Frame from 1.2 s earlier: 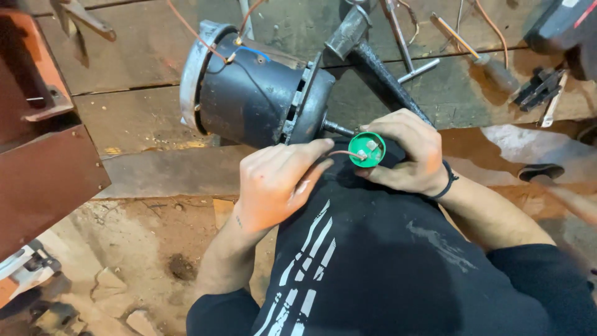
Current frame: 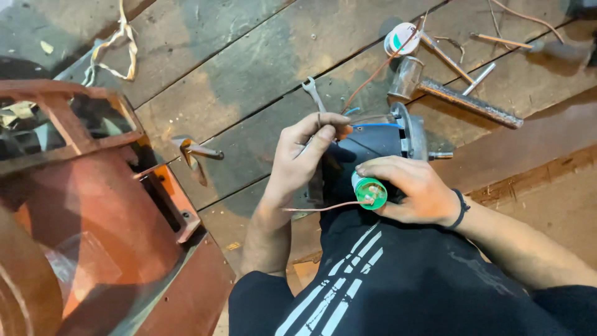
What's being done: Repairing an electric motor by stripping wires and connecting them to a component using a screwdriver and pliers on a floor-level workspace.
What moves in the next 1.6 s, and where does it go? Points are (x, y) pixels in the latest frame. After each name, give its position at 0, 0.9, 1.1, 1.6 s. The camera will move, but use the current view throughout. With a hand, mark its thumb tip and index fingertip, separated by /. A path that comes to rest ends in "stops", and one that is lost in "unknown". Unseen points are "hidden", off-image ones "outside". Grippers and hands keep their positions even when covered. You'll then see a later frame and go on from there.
green-topped capacitor with attached wire: (370, 192) (354, 175) (349, 183) (349, 174)
brown motor lead wire: (320, 121) (351, 149) (345, 153) (354, 149)
left hand: (333, 129)/(347, 121) (344, 157)/(367, 143) (344, 165)/(360, 154) (348, 161)/(354, 141)
right hand: (365, 200)/(362, 173) (356, 186)/(364, 153) (379, 175)/(381, 150) (368, 153)/(382, 150)

